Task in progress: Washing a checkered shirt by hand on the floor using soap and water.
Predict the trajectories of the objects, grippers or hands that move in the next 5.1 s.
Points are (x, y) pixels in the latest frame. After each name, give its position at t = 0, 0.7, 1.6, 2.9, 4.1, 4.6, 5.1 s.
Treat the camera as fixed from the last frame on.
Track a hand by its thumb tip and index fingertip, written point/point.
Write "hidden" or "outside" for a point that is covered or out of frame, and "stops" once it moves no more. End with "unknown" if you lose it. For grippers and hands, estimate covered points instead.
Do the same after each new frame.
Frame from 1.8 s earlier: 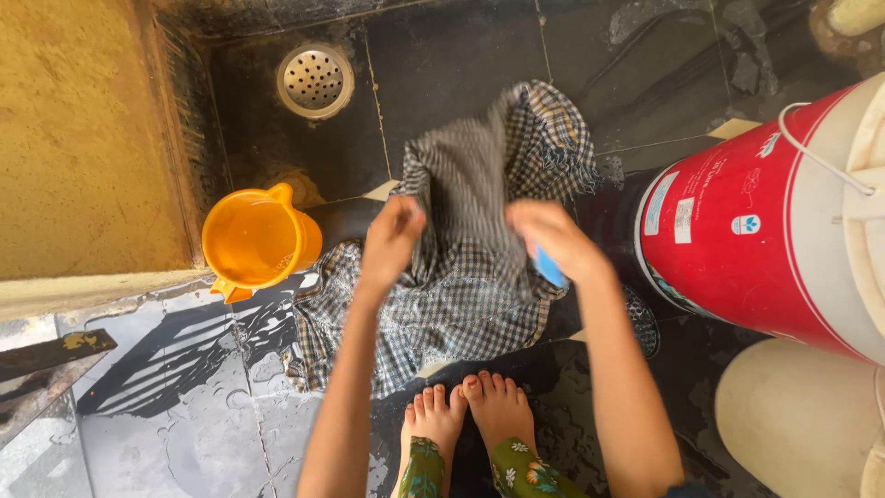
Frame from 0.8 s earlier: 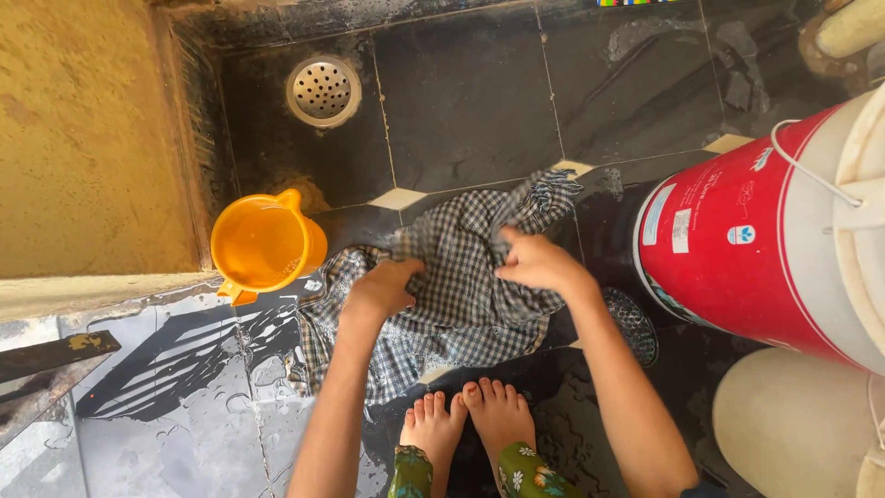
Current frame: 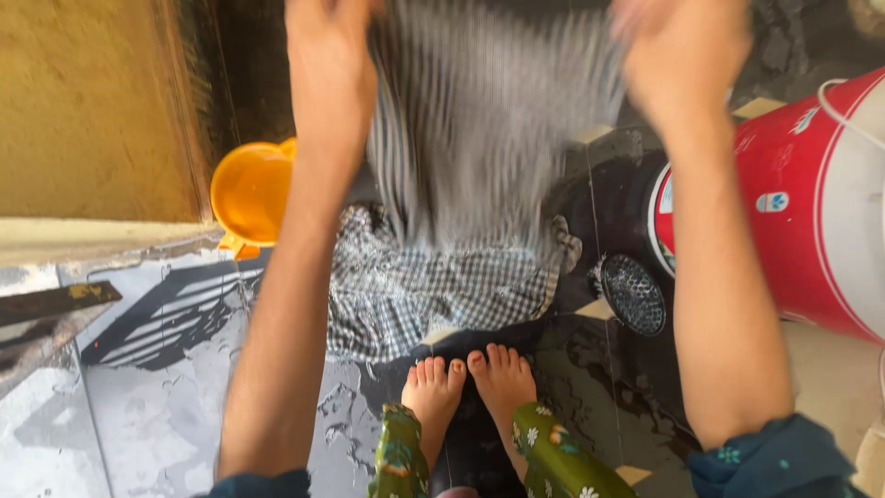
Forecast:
checkered shirt: (463, 187) (452, 190) (475, 172) (457, 164) (476, 152) (473, 167) (477, 161)
blue soap bar: (564, 246) (515, 251) (465, 216) hidden hidden (512, 226) (473, 213)
left hand: (358, 26)/(370, 6) (445, 291)/(438, 252) (424, 288)/(444, 258) (460, 285)/(430, 220) (459, 289)/(423, 222) (417, 250)/(401, 226) (415, 263)/(418, 254)
right hand: (637, 27)/(640, 19) (489, 190)/(495, 207) (456, 239)/(448, 223) (471, 210)/(469, 205) (481, 208)/(484, 215) (511, 250)/(490, 226) (473, 225)/(459, 221)

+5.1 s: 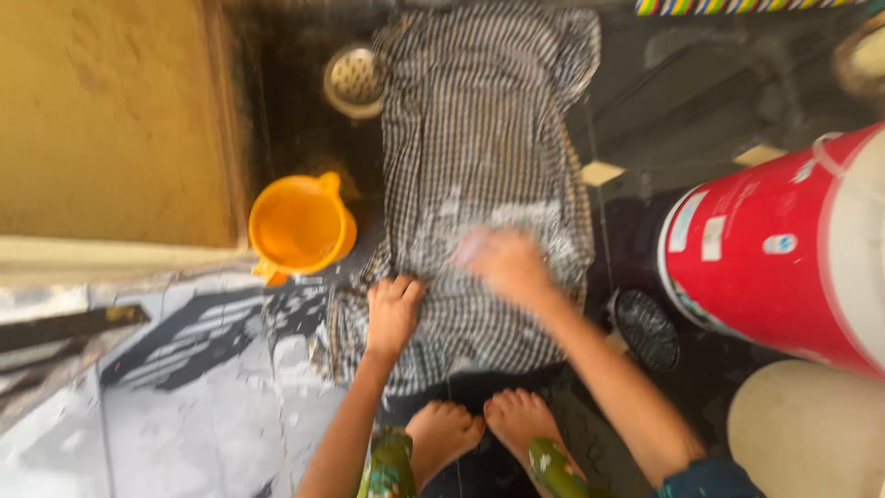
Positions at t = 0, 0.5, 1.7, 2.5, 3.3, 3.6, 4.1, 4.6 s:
checkered shirt: (477, 201) (474, 199) (474, 205) (475, 210) (475, 219) (471, 222) stops
blue soap bar: (473, 249) (499, 253) hidden hidden hidden hidden (474, 260) (462, 273)
left hand: (417, 296)/(420, 287) (436, 300)/(433, 269) (446, 281)/(424, 241) (435, 302)/(381, 256) (430, 309)/(366, 262) (422, 313)/(369, 253) (420, 297)/(368, 249) (419, 296)/(375, 251)
right hand: (473, 261)/(460, 256) (494, 269)/(482, 249) (473, 268)/(461, 246) (507, 196)/(506, 173) (402, 258)/(383, 238) (418, 300)/(394, 290) (463, 272)/(464, 254) (464, 281)/(448, 249)

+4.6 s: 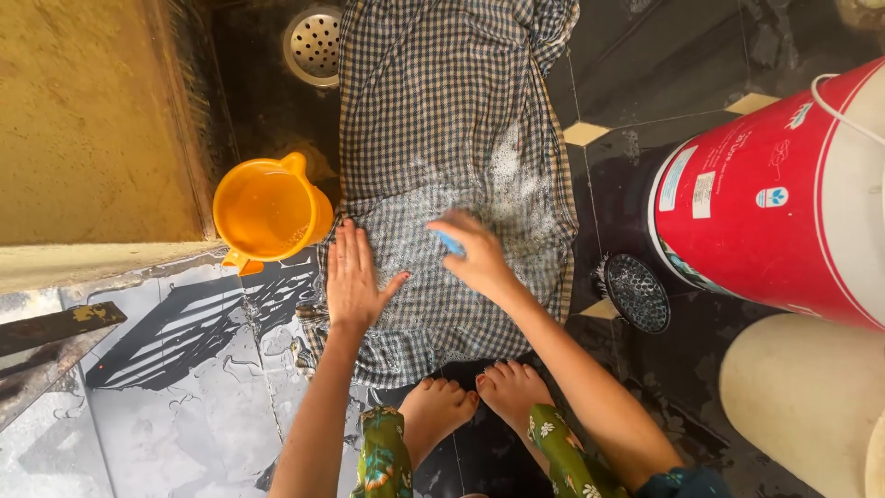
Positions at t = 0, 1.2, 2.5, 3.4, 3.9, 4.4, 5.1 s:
checkered shirt: (451, 187) (446, 180) (446, 193) (438, 187) stops
blue soap bar: (451, 243) (466, 214) (461, 229) (525, 177) (476, 189) hidden hidden
left hand: (408, 271)/(358, 225) (407, 265)/(421, 251) (446, 276)/(436, 248) (496, 261)/(511, 244) (484, 293)/(476, 292) (485, 293)/(488, 291) (434, 250)/(425, 247)
right hand: (454, 252)/(435, 219) (455, 219)/(463, 231) (458, 229)/(465, 212) (550, 159)/(553, 139) (463, 216)/(453, 199) (499, 188)/(494, 166) (527, 227)/(495, 216)

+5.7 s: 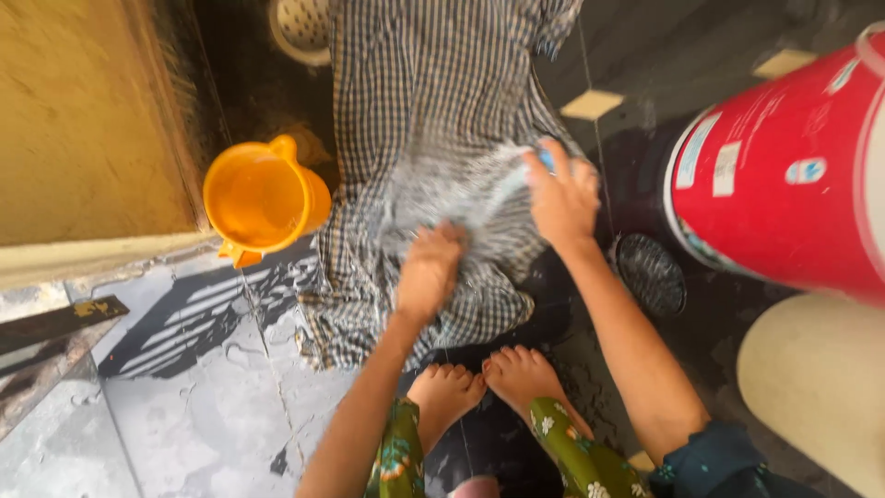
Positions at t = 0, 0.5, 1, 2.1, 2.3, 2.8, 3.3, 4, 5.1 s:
checkered shirt: (436, 173) (465, 172) (462, 163) (451, 156) stops
blue soap bar: (545, 159) (496, 193) (450, 226) (442, 247) stops
orange plastic mug: (264, 198) (264, 198) (264, 198) (264, 198) (264, 198) (261, 180) (286, 172) (449, 208) (451, 197)
left hand: (449, 252)/(457, 244) (435, 255)/(411, 216) (436, 274)/(432, 248) (256, 239)/(205, 202) (262, 229)/(219, 193) (281, 228)/(273, 200) (290, 228)/(290, 213) (418, 229)/(421, 230) (453, 253)/(449, 247)
right hand: (530, 180)/(524, 155) (436, 217)/(422, 218) (456, 248)/(430, 228) (246, 240)/(218, 190) (251, 234)/(235, 182) (277, 236)/(265, 191) (319, 221)/(304, 198) (467, 132)/(440, 118) (448, 128)/(420, 103)

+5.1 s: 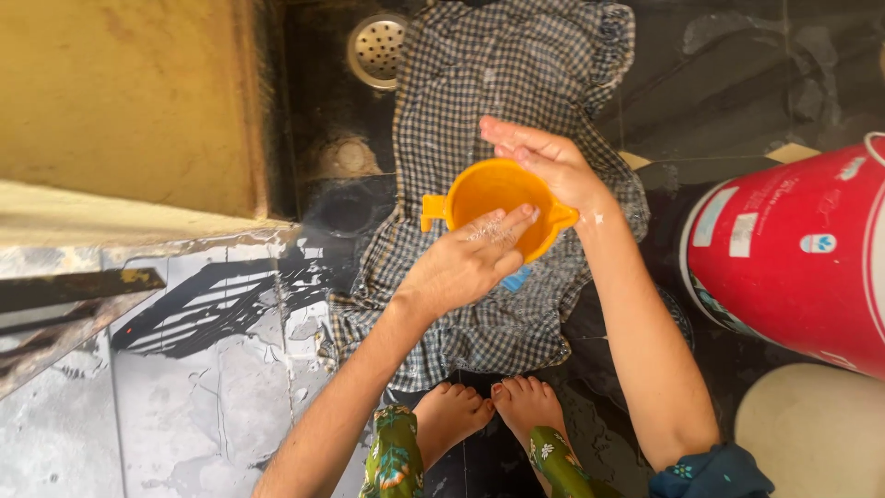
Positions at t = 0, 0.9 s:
orange plastic mug: (501, 212) (325, 214)
left hand: (503, 260)/(500, 254) (347, 257)/(344, 253)
right hand: (513, 150)/(491, 125) (331, 159)/(308, 128)

